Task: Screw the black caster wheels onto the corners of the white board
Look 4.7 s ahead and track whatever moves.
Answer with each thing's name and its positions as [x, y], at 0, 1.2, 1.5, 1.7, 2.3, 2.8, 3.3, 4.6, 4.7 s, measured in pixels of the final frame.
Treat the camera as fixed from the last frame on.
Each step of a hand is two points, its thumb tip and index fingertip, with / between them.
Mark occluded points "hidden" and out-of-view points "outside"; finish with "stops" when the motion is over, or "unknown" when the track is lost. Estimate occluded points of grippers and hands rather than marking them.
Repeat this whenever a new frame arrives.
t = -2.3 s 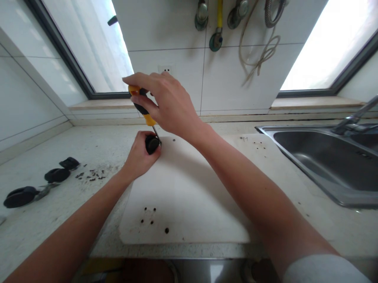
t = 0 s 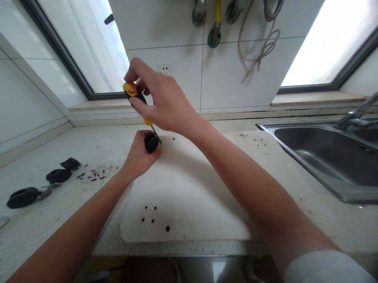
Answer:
yellow and black screwdriver: [141, 108] [136, 62] [130, 56] [133, 58] [131, 65] [136, 61] [132, 59] [145, 60] [155, 61]
small dark screw: hidden hidden hidden hidden [125, 146] [140, 132] [137, 126] [143, 123] [145, 114]
left hand: [158, 146]/[153, 135] [122, 148]/[113, 151] [107, 174]/[96, 173] [104, 173]/[100, 172] [126, 143]/[124, 142] [140, 133]/[139, 129] [139, 129]/[136, 124] [144, 127]/[142, 122] [151, 132]/[150, 126]
right hand: [137, 101]/[130, 92] [112, 42]/[98, 15] [106, 31]/[94, 11] [107, 36]/[100, 13] [103, 45]/[98, 22] [121, 11]/outside [118, 13]/outside [119, 10]/[151, 18] [129, 20]/[155, 23]

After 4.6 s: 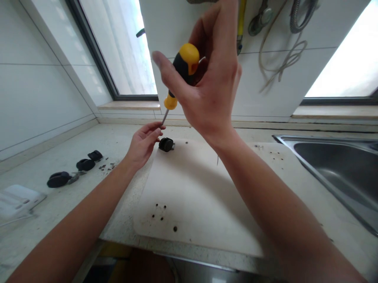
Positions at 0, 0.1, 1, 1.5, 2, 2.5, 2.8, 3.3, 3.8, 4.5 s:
yellow and black screwdriver: [178, 79] [185, 79] [171, 114] [162, 117] [164, 118] [162, 119] [162, 121] [161, 119] [161, 118] [158, 118]
small dark screw: [161, 127] [170, 122] [171, 147] [170, 148] [170, 148] hidden hidden hidden hidden hidden
left hand: [162, 130]/[160, 125] [167, 136]/[166, 130] [170, 152]/[168, 138] [170, 152]/[168, 138] [169, 151]/[167, 138] [169, 149]/[166, 137] [169, 149]/[167, 137] [169, 149]/[168, 137] [167, 150]/[166, 134] [165, 150]/[166, 135]
right hand: [166, 44]/[189, 49] [170, 49]/[191, 51] [156, 100]/[163, 93] [144, 104]/[154, 105] [151, 105]/[153, 103] [142, 103]/[154, 106] [142, 108]/[137, 99] [143, 107]/[138, 98] [148, 108]/[155, 105] [139, 109]/[147, 111]

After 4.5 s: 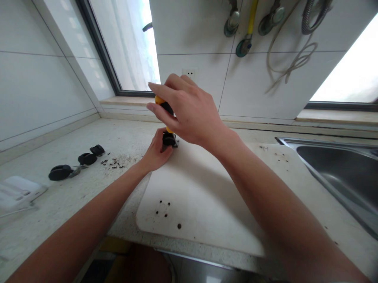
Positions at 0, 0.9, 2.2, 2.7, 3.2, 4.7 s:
yellow and black screwdriver: [167, 113] [170, 120] [166, 116] [173, 97] [187, 123] [186, 118]
right hand: [150, 103]/[156, 105] [161, 108]/[163, 108] [161, 115]/[149, 100] [158, 86]/[174, 84] [194, 102]/[194, 113] [194, 102]/[201, 114]

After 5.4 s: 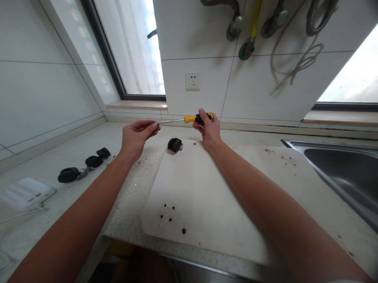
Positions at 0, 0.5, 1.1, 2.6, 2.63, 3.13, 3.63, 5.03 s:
yellow and black screwdriver: [190, 119] [189, 120] [199, 107] [166, 124] stops
small dark screw: [158, 124] [157, 126] [161, 103] hidden hidden hidden hidden hidden
left hand: [159, 124]/[155, 122] [158, 124]/[154, 123] [180, 148]/[176, 130] [173, 145]/[178, 135] [173, 146]/[178, 135] [185, 148]/[183, 133] [185, 147]/[181, 132] [184, 147]/[178, 137]
right hand: [199, 106]/[204, 116] [197, 108]/[201, 115] [215, 89]/[212, 103] [147, 125]/[153, 115] [147, 125]/[152, 113] [148, 117]/[145, 104] [148, 117]/[141, 103] [156, 114]/[144, 102]

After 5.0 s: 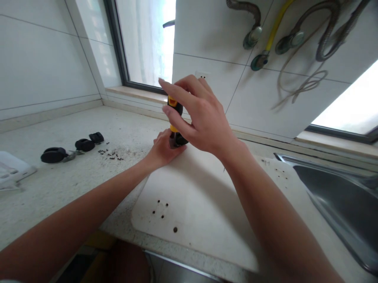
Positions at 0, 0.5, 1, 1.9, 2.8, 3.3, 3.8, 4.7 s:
yellow and black screwdriver: [174, 116] [176, 119] [174, 118] [175, 119] [173, 119] [180, 118] [193, 120] [204, 123]
left hand: [184, 145]/[179, 134] [182, 143]/[178, 134] [181, 144]/[178, 133] [181, 144]/[176, 135] [181, 144]/[177, 134] [180, 144]/[176, 136] [184, 150]/[177, 133] [122, 158]/[118, 157]
right hand: [168, 106]/[157, 90] [165, 110]/[161, 95] [167, 116]/[153, 93] [169, 111]/[162, 95] [165, 119]/[160, 105] [164, 115]/[173, 108] unknown

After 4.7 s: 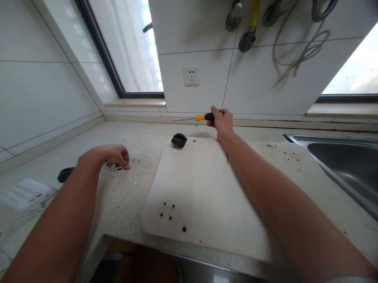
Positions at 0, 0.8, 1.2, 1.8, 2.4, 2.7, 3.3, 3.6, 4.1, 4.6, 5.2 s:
yellow and black screwdriver: [201, 118] [199, 116] [194, 119] [193, 121] [193, 121] [191, 122] [190, 119] [191, 116] [192, 116] [193, 118] [194, 120]
small dark screw: hidden [141, 145] [160, 131] [163, 132] [164, 135] [162, 135] [158, 129] [158, 122] [159, 121] stops
left hand: [128, 167]/[124, 167] [143, 146]/[140, 145] [162, 135]/[160, 134] [166, 136]/[161, 128] [165, 138]/[164, 131] [162, 137]/[163, 132] [160, 130]/[159, 126] [160, 124]/[155, 120] [161, 124]/[155, 120] stops
right hand: [211, 105]/[215, 111] [208, 102]/[213, 110] [202, 102]/[207, 111] [200, 103]/[206, 111] [199, 109]/[205, 111] [197, 110]/[203, 110] [200, 108]/[203, 110] [203, 106]/[205, 111] [203, 104]/[206, 110] [204, 101]/[204, 114] [202, 101]/[202, 117]

